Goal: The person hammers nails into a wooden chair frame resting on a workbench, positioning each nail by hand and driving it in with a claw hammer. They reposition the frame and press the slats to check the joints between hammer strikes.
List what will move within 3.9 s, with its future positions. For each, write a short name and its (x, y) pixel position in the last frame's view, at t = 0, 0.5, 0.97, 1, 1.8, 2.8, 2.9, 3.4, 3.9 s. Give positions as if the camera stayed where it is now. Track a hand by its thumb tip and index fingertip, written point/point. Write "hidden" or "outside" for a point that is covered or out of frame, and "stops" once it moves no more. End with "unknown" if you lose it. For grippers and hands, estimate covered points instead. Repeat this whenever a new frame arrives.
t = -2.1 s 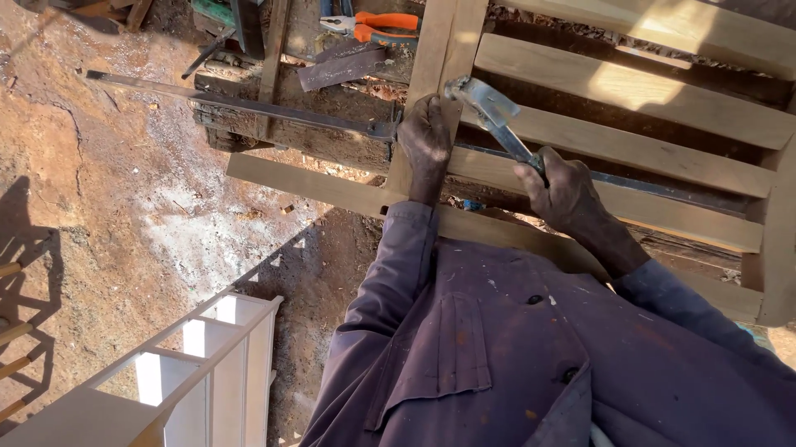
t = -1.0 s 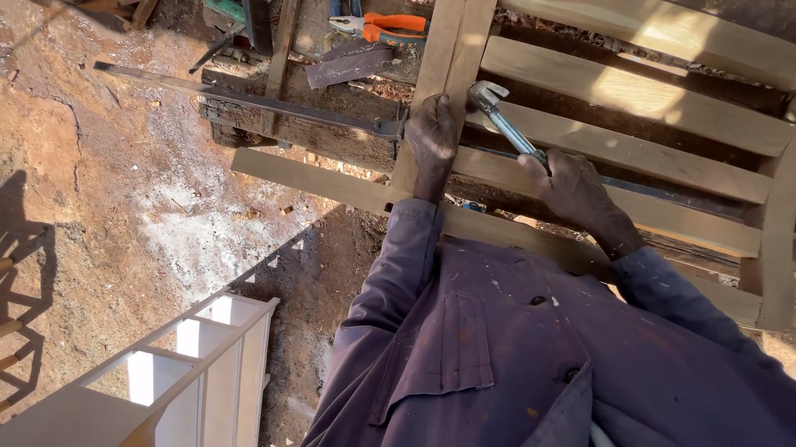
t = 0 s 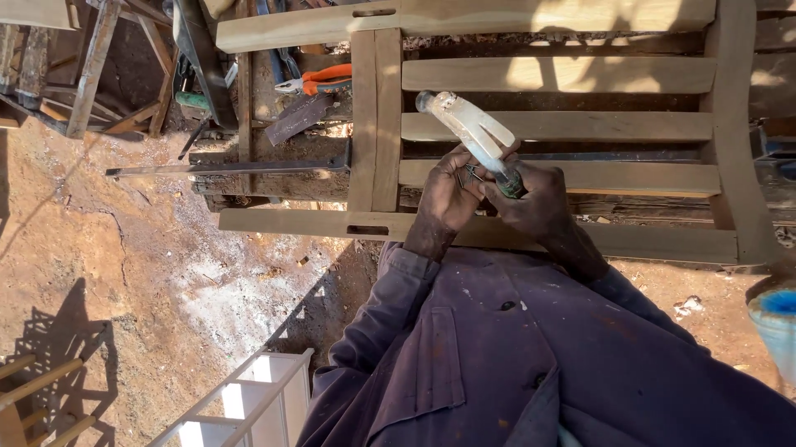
claw hammer with green grip: (488, 154) (530, 156) (615, 168) (622, 168) outside outside outside outside outside
handful of small nails: (468, 175) (489, 170) hidden hidden hidden hidden hidden hidden hidden
left hand: (473, 156)/(483, 144) (474, 142)/(506, 140) (538, 186)/(557, 191) (547, 193)/(565, 196) outside (741, 106)/(742, 106) (744, 105)/(739, 106) (747, 108)/(740, 108) (754, 104)/(742, 107)
right hand: (482, 181)/(489, 180) (517, 183)/(526, 187) (556, 209)/(562, 209) (561, 211)/(567, 211) outside outside outside outside outside

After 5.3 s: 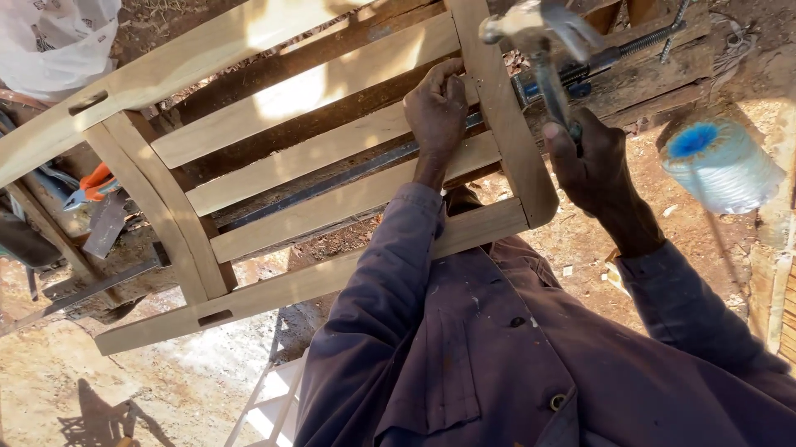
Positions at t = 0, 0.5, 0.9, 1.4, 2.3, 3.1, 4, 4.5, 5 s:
claw hammer with green grip: (549, 84) (527, 106) (575, 134) (447, 156) (531, 139) (592, 109) (628, 117) (619, 114) (546, 100)
left hand: (449, 76)/(463, 62) (452, 77)/(463, 64) (433, 80)/(456, 74) (422, 166)/(440, 136) (487, 196)/(491, 187) (499, 128)/(493, 121) (491, 80)/(489, 74) (488, 82)/(488, 73) (484, 84)/(489, 77)
right hand: (552, 127)/(564, 147) (535, 134)/(560, 140) (533, 179)/(546, 207) (421, 185)/(440, 181) (507, 190)/(507, 183) (561, 147)/(571, 159) (594, 146)/(603, 167) (591, 144)/(600, 163) (559, 124)/(578, 146)

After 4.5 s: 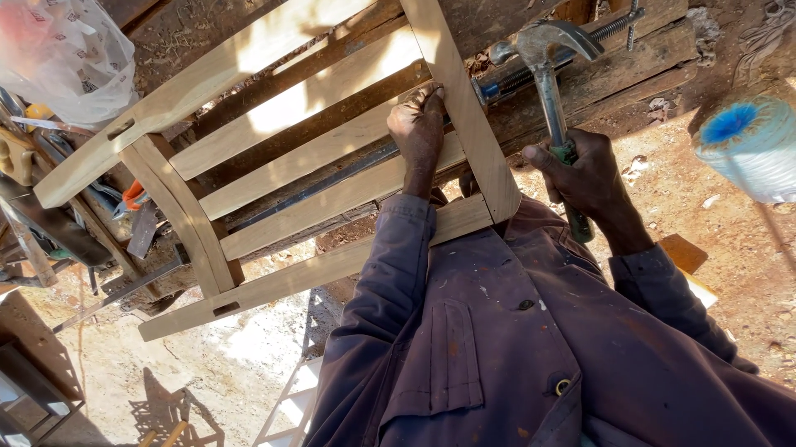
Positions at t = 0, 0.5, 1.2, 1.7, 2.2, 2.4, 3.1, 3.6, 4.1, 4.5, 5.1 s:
claw hammer with green grip: (553, 114) (483, 106) (480, 108) (472, 98) (477, 102) (468, 84) (506, 136) (475, 144) (477, 147) (521, 144) (537, 140)
handful of small nails: hidden hidden hidden hidden hidden hidden (424, 159) (456, 163) (460, 173) hidden hidden
left hand: (441, 91)/(442, 83) (439, 93)/(443, 86) (419, 101)/(436, 94) (416, 103)/(429, 87) (419, 103)/(428, 94) (422, 102)/(430, 85) (415, 148)/(434, 123) (449, 158)/(461, 126) (447, 150)/(468, 137) (478, 186)/(482, 176) (450, 133)/(452, 125)
right hand: (529, 144)/(543, 162) (494, 127)/(519, 147) (497, 133)/(518, 141) (492, 122)/(522, 137) (498, 123)/(518, 138) (481, 108)/(504, 127) (480, 170)/(495, 179) (458, 171)/(464, 163) (460, 165)/(466, 161) (489, 187)/(491, 181) (507, 172)/(513, 173)

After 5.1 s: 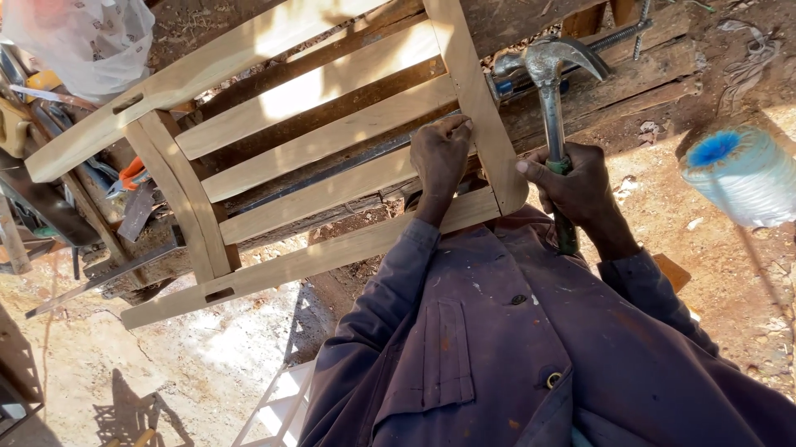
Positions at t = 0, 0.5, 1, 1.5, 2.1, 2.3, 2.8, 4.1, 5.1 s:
claw hammer with green grip: (553, 130) (550, 134) (538, 121) (521, 133) (513, 137) (522, 107) (526, 114) (508, 134) (524, 126)
left hand: (466, 124)/(467, 118) (469, 122)/(467, 117) (468, 126)/(469, 118) (473, 126)/(473, 119) (469, 127)/(472, 123) (459, 122)/(458, 114) (407, 108)/(407, 113) (396, 98)/(405, 107) (362, 113)/(391, 102)
right hand: (523, 160)/(528, 163) (524, 162)/(528, 166) (542, 142)/(539, 185) (531, 156)/(550, 175) (520, 159)/(555, 179) (541, 139)/(549, 177) (536, 143)/(550, 173) (520, 155)/(535, 172) (490, 166)/(506, 181)

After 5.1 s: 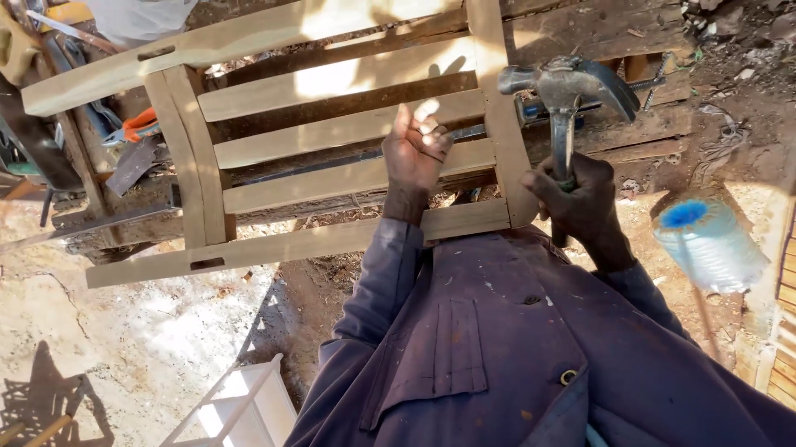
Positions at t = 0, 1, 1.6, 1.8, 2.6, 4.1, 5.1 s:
claw hammer with green grip: (562, 139) (532, 131) (572, 147) (570, 147) (594, 145) (609, 114) (550, 139)
left hand: (403, 106)/(433, 101) (477, 124)/(516, 112) (535, 188)/(530, 181) (536, 183)/(533, 181) (499, 140)/(501, 135) (462, 121)/(450, 134) (464, 119)/(443, 132)
right hand: (523, 171)/(535, 188) (502, 157)/(503, 156) (536, 186)/(537, 180) (534, 191)/(534, 186) (552, 180)/(555, 178) (596, 160)/(578, 194) (547, 168)/(560, 187)

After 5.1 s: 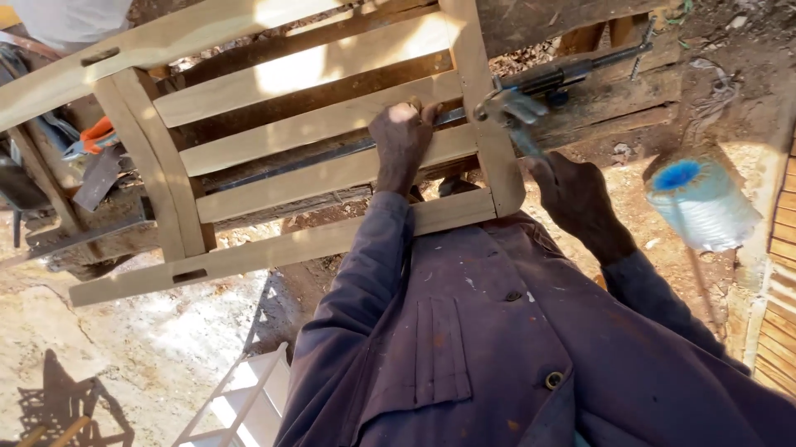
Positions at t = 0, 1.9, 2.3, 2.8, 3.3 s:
claw hammer with green grip: (526, 139) outside outside stops
long metal bar clamp: (313, 156) (313, 156) (329, 149) hidden hidden
left hand: (439, 108)/(418, 123) (439, 87)/(421, 110) (442, 93)/(429, 92) (414, 74)/(401, 65) (414, 88)/(401, 73)
right hand: (529, 159)/(543, 176) outside (609, 40)/(622, 61) unknown

